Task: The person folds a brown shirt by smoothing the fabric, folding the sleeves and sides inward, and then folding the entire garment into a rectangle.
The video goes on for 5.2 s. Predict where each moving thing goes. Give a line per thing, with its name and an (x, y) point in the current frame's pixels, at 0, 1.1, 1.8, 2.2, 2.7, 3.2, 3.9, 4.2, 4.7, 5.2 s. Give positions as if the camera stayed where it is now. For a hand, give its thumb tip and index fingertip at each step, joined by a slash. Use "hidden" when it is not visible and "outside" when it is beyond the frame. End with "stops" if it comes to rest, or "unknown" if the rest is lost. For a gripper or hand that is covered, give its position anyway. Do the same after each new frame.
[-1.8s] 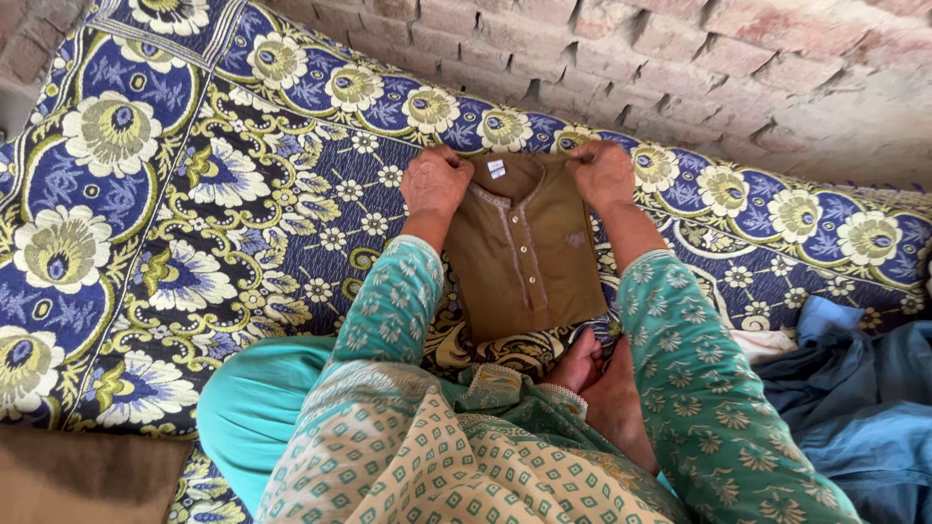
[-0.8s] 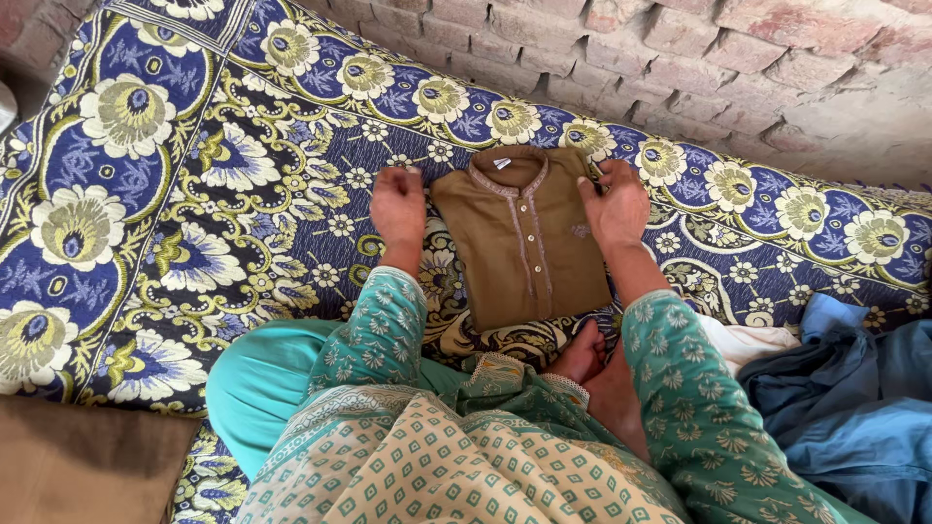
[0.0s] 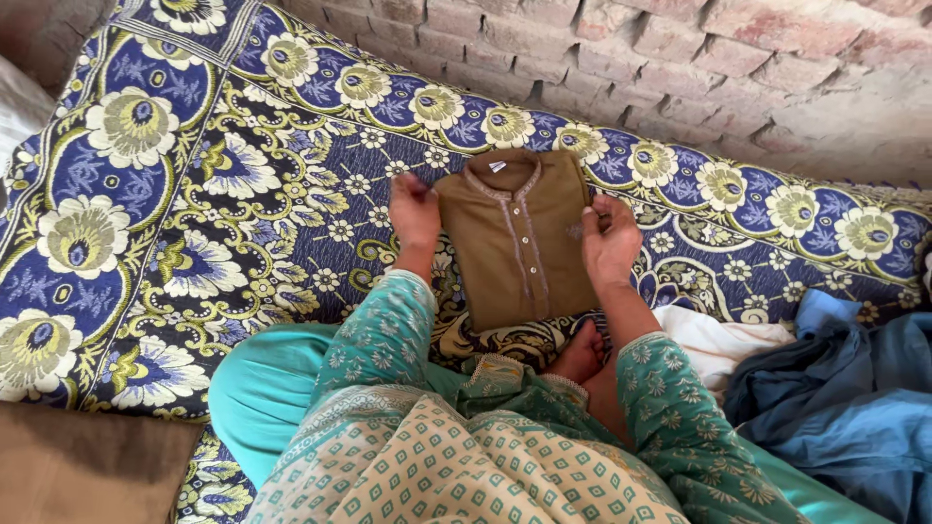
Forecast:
brown buttoned shirt: (521, 239) (527, 236) (513, 241) (520, 238) (514, 240) (521, 239) (494, 227) (489, 252) (489, 246) (489, 241)
left hand: (430, 194)/(418, 184) (469, 155)/(462, 152) (521, 259)/(503, 204) (506, 212)/(510, 178) (509, 210)/(512, 196) (481, 196)/(454, 170) (412, 233)/(406, 228) (415, 256)/(391, 250) (420, 202)/(393, 189) (409, 185)/(404, 181)
right hand: (589, 211)/(599, 201) (569, 151)/(574, 148) (524, 236)/(559, 190) (491, 285)/(511, 237) (508, 378)/(508, 345) (540, 311)/(534, 314) (568, 243)/(569, 215) (556, 240)/(563, 223) (570, 242)/(578, 232) (570, 242)/(579, 230)

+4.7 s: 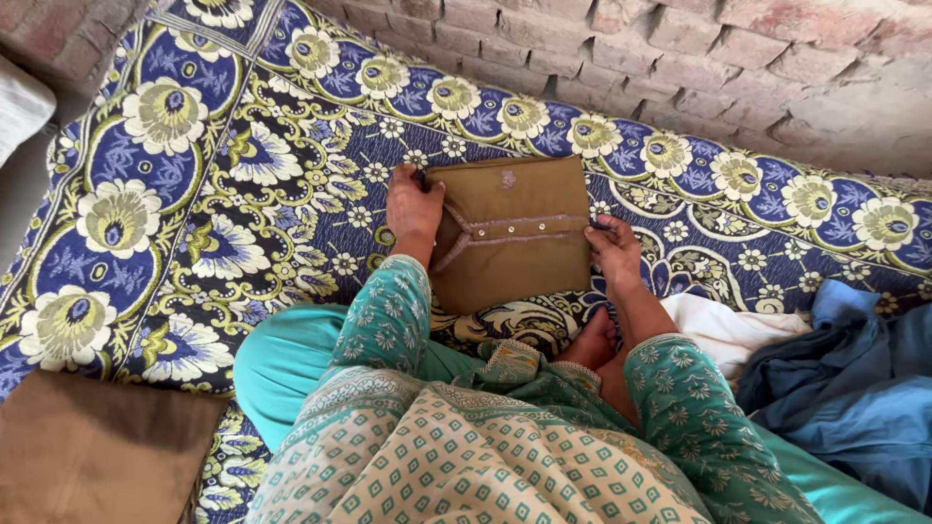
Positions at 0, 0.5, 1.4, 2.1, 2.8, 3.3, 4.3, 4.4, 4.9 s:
left hand: (440, 185)/(413, 171) (429, 168)/(424, 164) (498, 216)/(477, 173) (448, 181)/(449, 161) (445, 284)/(453, 278) (524, 242)/(518, 203) (498, 216)/(492, 174) (491, 217)/(480, 175) (496, 244)/(487, 207)
right hand: (588, 229)/(597, 220) (589, 229)/(598, 217) (536, 188)/(568, 149) (581, 178)/(578, 162) (573, 293)/(559, 290) (532, 230)/(544, 190) (505, 216)/(510, 177) (518, 214)/(535, 174) (501, 255)/(511, 217)

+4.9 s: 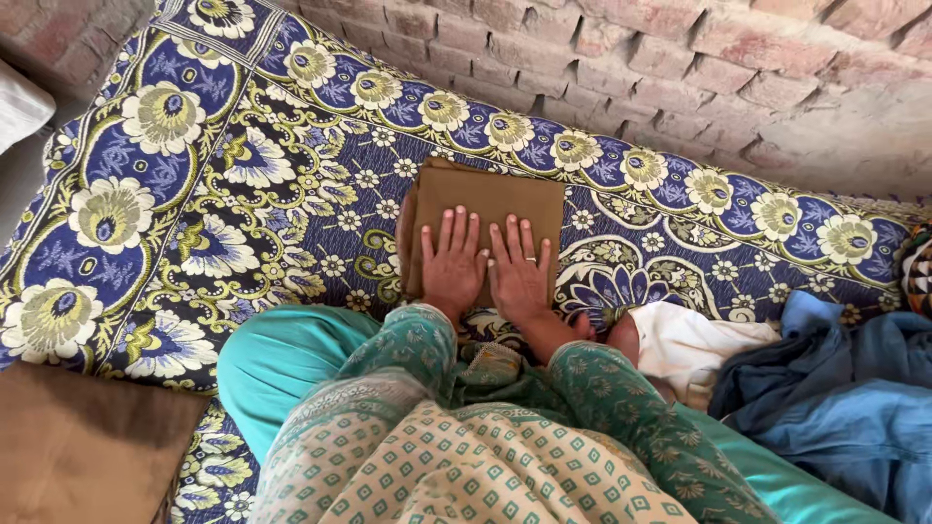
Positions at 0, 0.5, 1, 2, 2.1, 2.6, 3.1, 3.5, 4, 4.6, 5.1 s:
brown buttoned shirt: (482, 234) (484, 238) (550, 229) (498, 230) (499, 230) (516, 226) (514, 224) (503, 219) (501, 217) (506, 229) (486, 238)
left hand: (486, 247)/(477, 210) (479, 250)/(446, 210) (422, 193)/(435, 190) (420, 183)/(403, 157) (431, 182)/(423, 146) (446, 163)/(458, 140) (458, 157)/(463, 150) (443, 136)/(448, 137) (442, 156)/(440, 142) (426, 181)/(411, 180) (407, 254)/(400, 254)
right hand: (491, 258)/(501, 220) (541, 253)/(570, 223) (586, 213)/(595, 190) (518, 326)/(514, 324) (494, 329)/(486, 323) (441, 285)/(433, 262) (447, 274)/(441, 258) (428, 274)/(424, 263) (422, 279)/(413, 269) (478, 289)/(484, 273) (546, 284)/(556, 276)

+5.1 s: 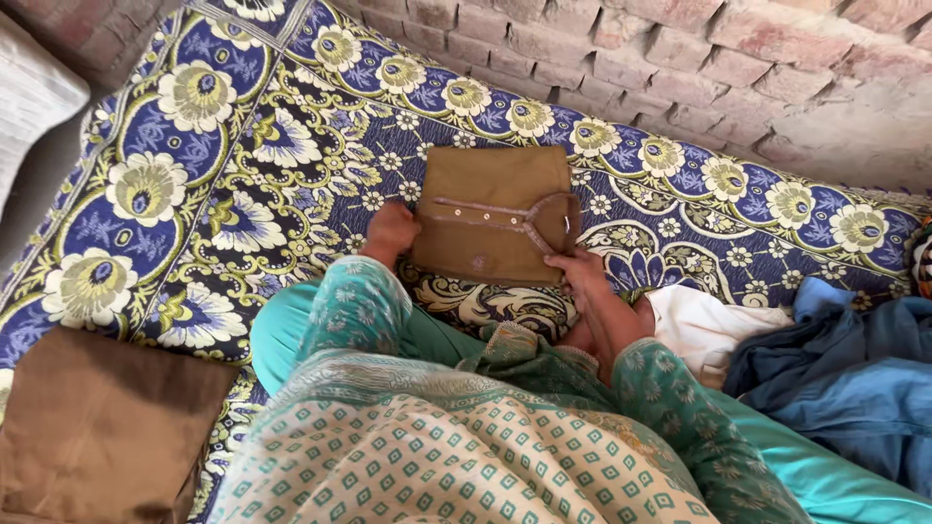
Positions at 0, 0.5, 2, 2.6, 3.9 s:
brown buttoned shirt: (492, 214) (487, 209) (483, 195) (484, 202) (485, 192)
left hand: (417, 227)/(411, 229) (488, 200)/(482, 157) (428, 156)/(409, 142) (437, 165)/(435, 149) (443, 249)/(450, 227)
right hand: (549, 259)/(559, 253) (500, 220)/(520, 176) (567, 159)/(567, 157) (551, 177)/(552, 168) (554, 251)/(542, 234)

